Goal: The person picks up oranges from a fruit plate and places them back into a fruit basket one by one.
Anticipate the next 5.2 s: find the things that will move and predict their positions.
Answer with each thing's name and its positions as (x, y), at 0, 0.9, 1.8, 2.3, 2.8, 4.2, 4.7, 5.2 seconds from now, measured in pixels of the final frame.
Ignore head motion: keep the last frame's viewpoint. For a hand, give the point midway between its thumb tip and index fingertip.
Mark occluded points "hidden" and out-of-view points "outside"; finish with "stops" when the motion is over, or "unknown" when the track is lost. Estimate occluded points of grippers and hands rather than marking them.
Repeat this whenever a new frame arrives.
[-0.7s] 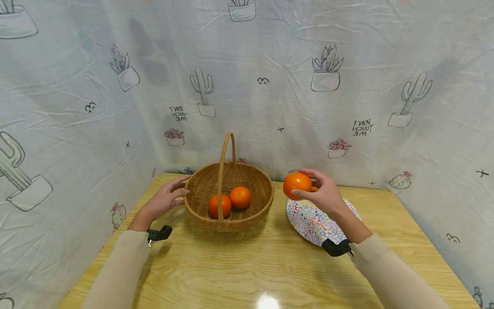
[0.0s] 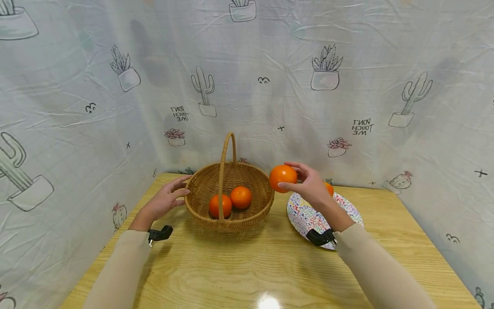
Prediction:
round orange: (283, 179) (254, 173) (235, 173) (233, 175) (231, 176) (224, 191) stops
right hand: (280, 175) (249, 168) (230, 169) (227, 171) (225, 172) (227, 170) (237, 167) (264, 167)

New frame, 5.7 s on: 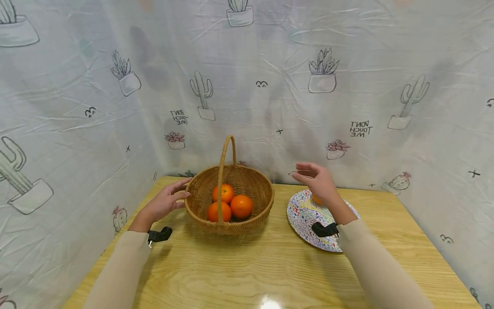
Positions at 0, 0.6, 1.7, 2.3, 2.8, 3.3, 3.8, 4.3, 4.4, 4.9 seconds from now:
right hand: (292, 171) (321, 179) (317, 192) (317, 192) (317, 192) (317, 191) (317, 191) (315, 193) (314, 193) (310, 195)

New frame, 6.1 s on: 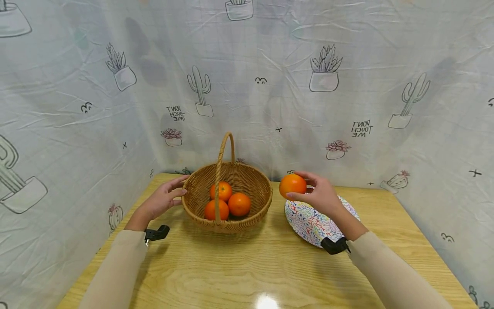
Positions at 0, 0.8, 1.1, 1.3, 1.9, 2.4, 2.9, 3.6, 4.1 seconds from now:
round orange: (293, 187) (278, 179) (270, 178) (264, 176) (249, 175) (241, 173) (241, 176) (242, 184) (244, 191)
right hand: (288, 185) (273, 176) (265, 174) (258, 173) (242, 171) (234, 169) (234, 173) (236, 174) (241, 175)

